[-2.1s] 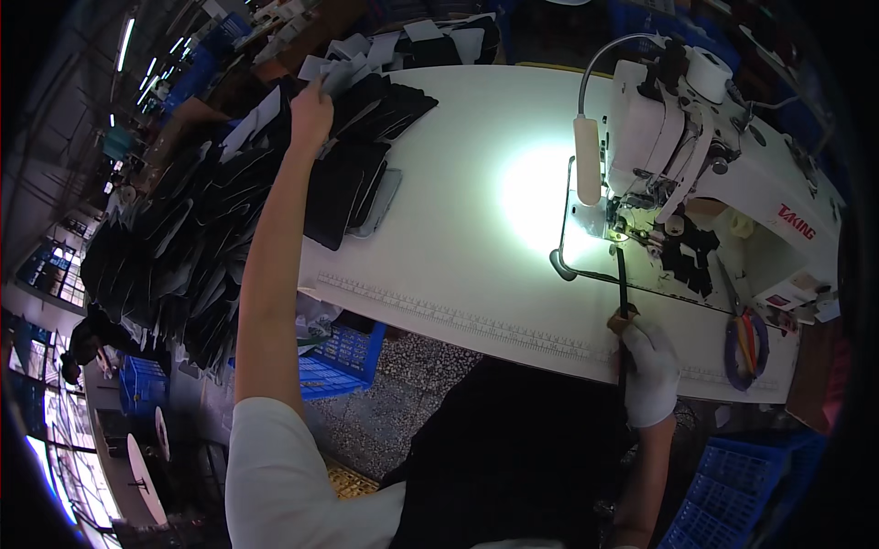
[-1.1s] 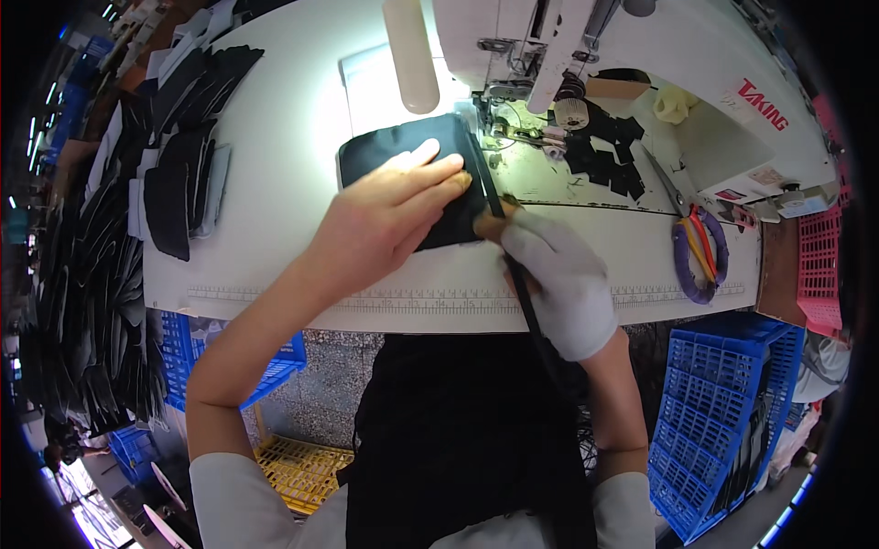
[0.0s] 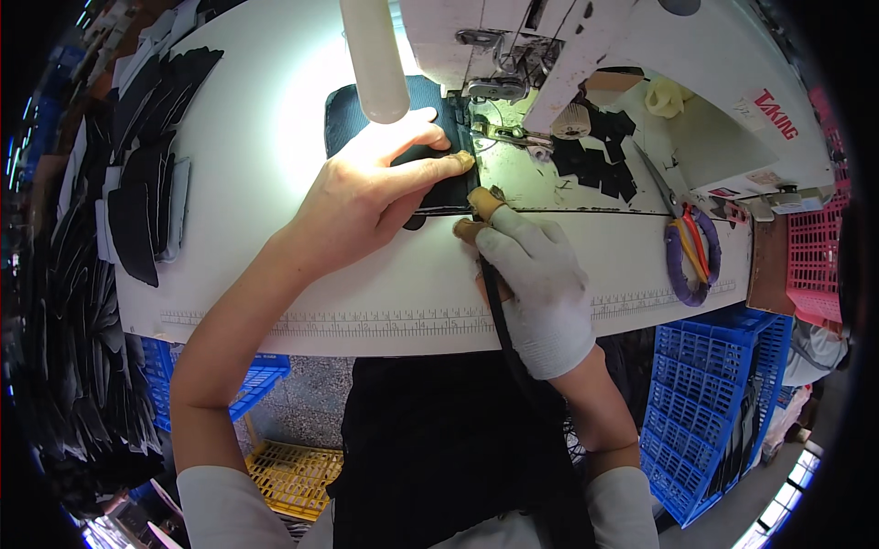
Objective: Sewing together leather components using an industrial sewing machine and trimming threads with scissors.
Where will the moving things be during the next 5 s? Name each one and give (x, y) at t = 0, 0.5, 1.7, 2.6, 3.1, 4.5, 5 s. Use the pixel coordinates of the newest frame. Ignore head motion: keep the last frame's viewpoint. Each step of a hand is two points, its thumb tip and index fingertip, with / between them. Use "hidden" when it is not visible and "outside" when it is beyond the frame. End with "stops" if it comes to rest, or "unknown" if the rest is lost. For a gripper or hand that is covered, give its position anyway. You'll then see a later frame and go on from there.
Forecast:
black panel with creased grey flap: (401, 144) (401, 117) (390, 105) (392, 105) (396, 169) (400, 135) (406, 108)
long black piping strip: (489, 274) (485, 258) (585, 219) (598, 209) (626, 190) (478, 289) (451, 306)
left hand: (412, 179)/(461, 165) (410, 161)/(449, 146) (436, 105)/(463, 104) (439, 109)/(455, 96) (418, 152)/(444, 144) (413, 175)/(433, 161) (404, 118)/(426, 102)
right hand: (482, 262)/(466, 224) (477, 234)/(466, 195) (510, 168)/(508, 135) (499, 152)/(497, 124) (511, 143)/(508, 115) (484, 264)/(469, 230) (469, 282)/(457, 251)

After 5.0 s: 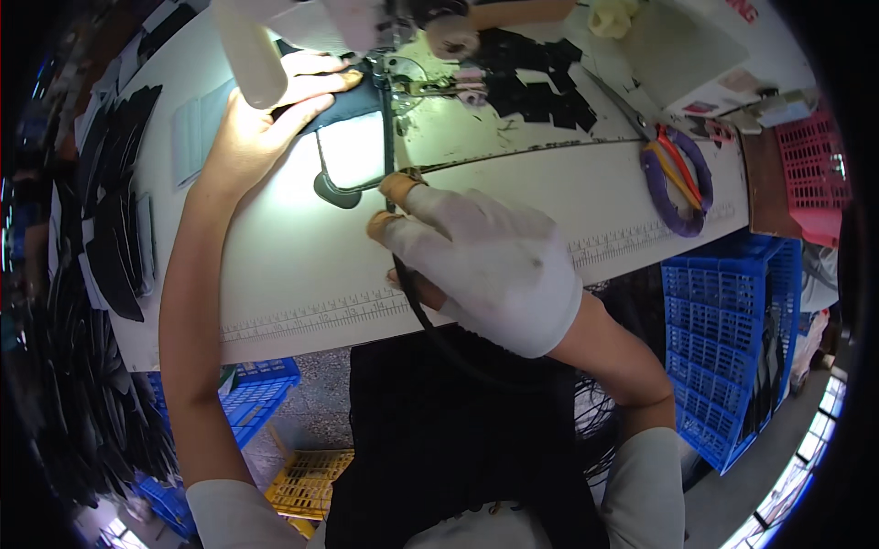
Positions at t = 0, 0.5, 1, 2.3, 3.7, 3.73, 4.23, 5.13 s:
black panel with creased grey flap: (327, 91) (301, 88) (334, 86) (311, 84) (329, 165) (327, 162) (326, 117) (312, 84)
long black piping strip: (405, 281) (394, 182) (409, 277) (548, 138) (445, 237) (441, 241) (428, 237) (427, 244)
left hand: (327, 101)/(346, 80) (292, 72)/(274, 86) (351, 89)/(339, 80) (358, 79)/(381, 79) (375, 189)/(387, 152) (375, 192)/(387, 156) (347, 157)/(360, 126) (178, 30)/(181, 4)
right hand: (422, 252)/(398, 221) (407, 250)/(408, 239) (416, 246)/(393, 218) (428, 107)/(415, 84) (433, 208)/(405, 172) (434, 213)/(407, 176) (429, 222)/(411, 185) (428, 218)/(404, 176)

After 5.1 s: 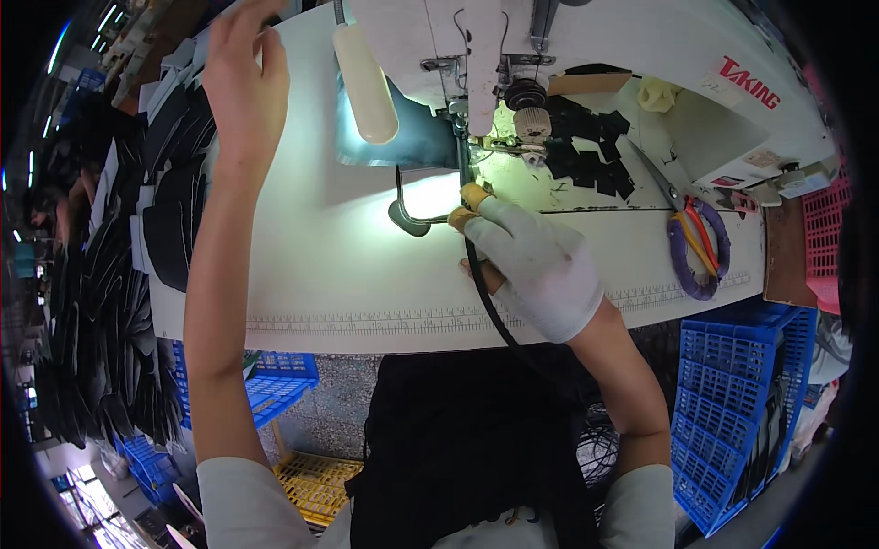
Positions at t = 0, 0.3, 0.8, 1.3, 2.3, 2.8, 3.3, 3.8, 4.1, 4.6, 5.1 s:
black panel with smooth grey flap: hidden (402, 127) (399, 117) (400, 119) (404, 174) (416, 198) (394, 187) (394, 187) (357, 206) (393, 181) (407, 148)
long black piping strip: (478, 277) (472, 279) (454, 285) (502, 214) (530, 195) (545, 180) (472, 259) (486, 287) (431, 325) (495, 298) (468, 292)
left hand: (283, 39)/(290, 16) (398, 143)/(403, 114) (412, 128)/(427, 116) (434, 129)/(443, 140) (423, 154)/(451, 156) (434, 197)/(460, 183) (317, 253)/(336, 215) (251, 191)/(261, 151) (420, 179)/(412, 144) (438, 186)/(438, 142) (438, 155)/(441, 124)
right hand: (481, 255)/(468, 217) (476, 257)/(461, 216) (476, 292)/(462, 261) (494, 165)/(492, 138) (497, 146)/(499, 129) (510, 151)/(506, 129) (491, 241)/(479, 203) (485, 225)/(473, 185) (464, 312)/(447, 291) (500, 295)/(494, 287) (480, 265)/(473, 247)

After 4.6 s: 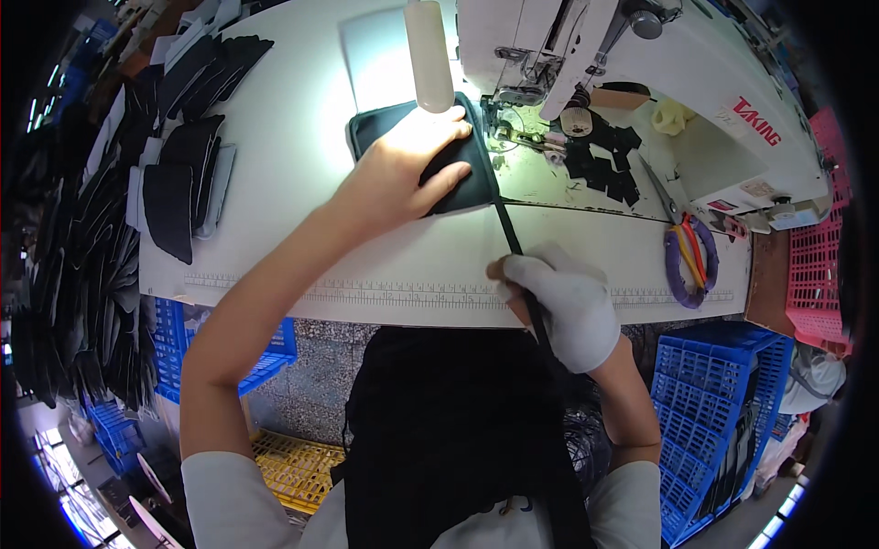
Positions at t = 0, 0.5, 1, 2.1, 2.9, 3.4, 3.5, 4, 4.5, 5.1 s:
black panel with smooth grey flap: (420, 156) (434, 129) (439, 109) (442, 134) (437, 148) (422, 151) (422, 151) (428, 148) (423, 163) (426, 168)
long black piping strip: (522, 272) (497, 263) (548, 213) (540, 187) (544, 204) (523, 238) (523, 238) (523, 238) (529, 236) (489, 215)
left hand: (462, 168)/(468, 127) (465, 140)/(471, 112) (455, 119)/(481, 118) (448, 123)/(486, 133) (476, 244)/(512, 238) (223, 174)/(228, 140) (212, 165)/(217, 135) (440, 150)/(442, 119) (451, 176)/(465, 147) (440, 193)/(472, 168)
right hand: (514, 276)/(507, 269) (497, 247)/(491, 229) (522, 164)/(520, 139) (518, 145)/(515, 118) (517, 155)/(508, 135) (649, 239)/(647, 202) (755, 229)/(769, 200) (822, 196)/(821, 193) (529, 229)/(517, 186) (474, 219)/(482, 170)

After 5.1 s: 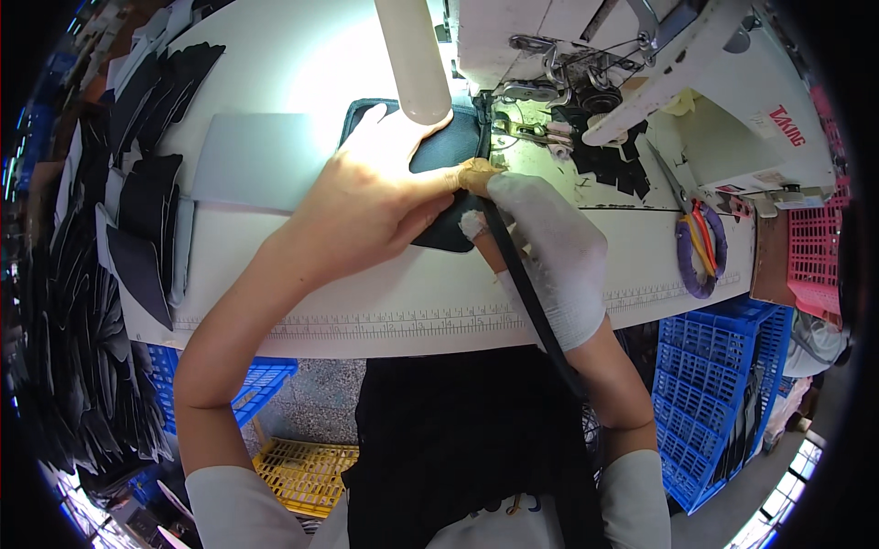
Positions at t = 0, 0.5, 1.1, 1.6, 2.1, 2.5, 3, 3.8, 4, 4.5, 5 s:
black panel with smooth grey flap: (412, 172) (417, 170) (421, 131) (417, 94) (403, 90) (403, 90) (414, 92) (411, 119) (410, 128) (431, 182) (388, 195)
long black piping strip: (511, 261) (506, 274) (505, 272) (498, 288) (492, 264) (491, 295) (631, 211) (636, 197) (639, 194) (632, 181) (522, 290)
left hand: (432, 201)/(467, 170) (432, 217)/(461, 184) (419, 163)/(440, 133) (427, 111)/(440, 82) (222, 212)/(222, 170) (237, 182)/(239, 151) (424, 111)/(456, 117) (441, 116)/(474, 102) (439, 127)/(471, 110) (447, 184)/(466, 172) (437, 219)/(459, 194)
right hand: (477, 234)/(483, 178) (492, 267)/(487, 220) (487, 257)/(482, 217) (487, 268)/(477, 229) (515, 285)/(503, 256) (516, 287)/(497, 255) (538, 146)/(532, 113) (533, 137)/(532, 109) (532, 132)/(532, 110) (532, 134)/(529, 116) (553, 262)/(532, 235)

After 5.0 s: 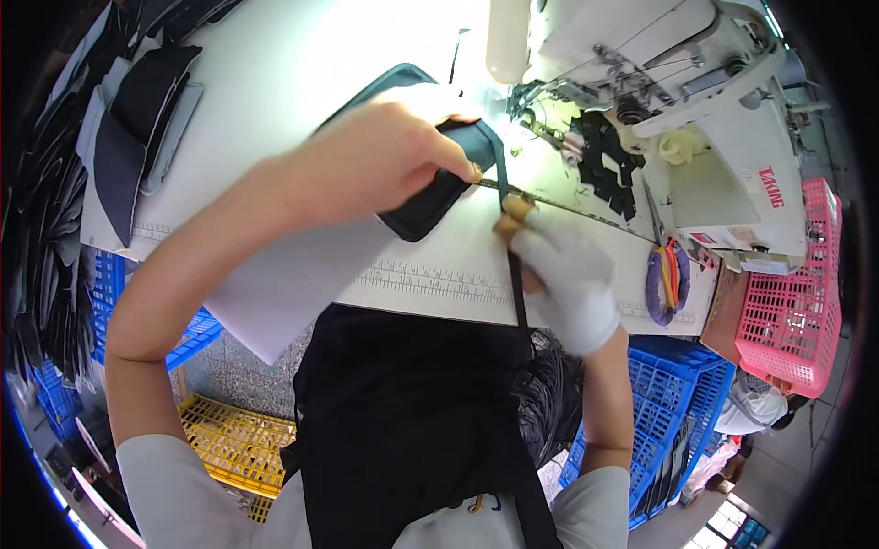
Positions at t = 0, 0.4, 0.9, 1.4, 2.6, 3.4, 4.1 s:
black panel with smooth grey flap: (409, 148) (389, 130) (399, 125) (392, 103) (433, 94) (458, 76) (460, 70)
long black piping strip: (515, 268) (537, 243) (537, 243) (537, 243) (537, 243) (493, 259) (519, 253)
left hand: (448, 183)/(475, 167) (449, 175)/(471, 157) (445, 180)/(476, 171) (417, 161)/(450, 137) (425, 129)/(473, 110) (440, 109)/(490, 86) (465, 86)/(491, 77)
right hand: (541, 254)/(529, 224) (821, 232)/(824, 225) (756, 289)/(762, 284) (799, 257)/(803, 250) (711, 259)/(725, 237) (480, 269)/(480, 229) (501, 212)/(509, 179)

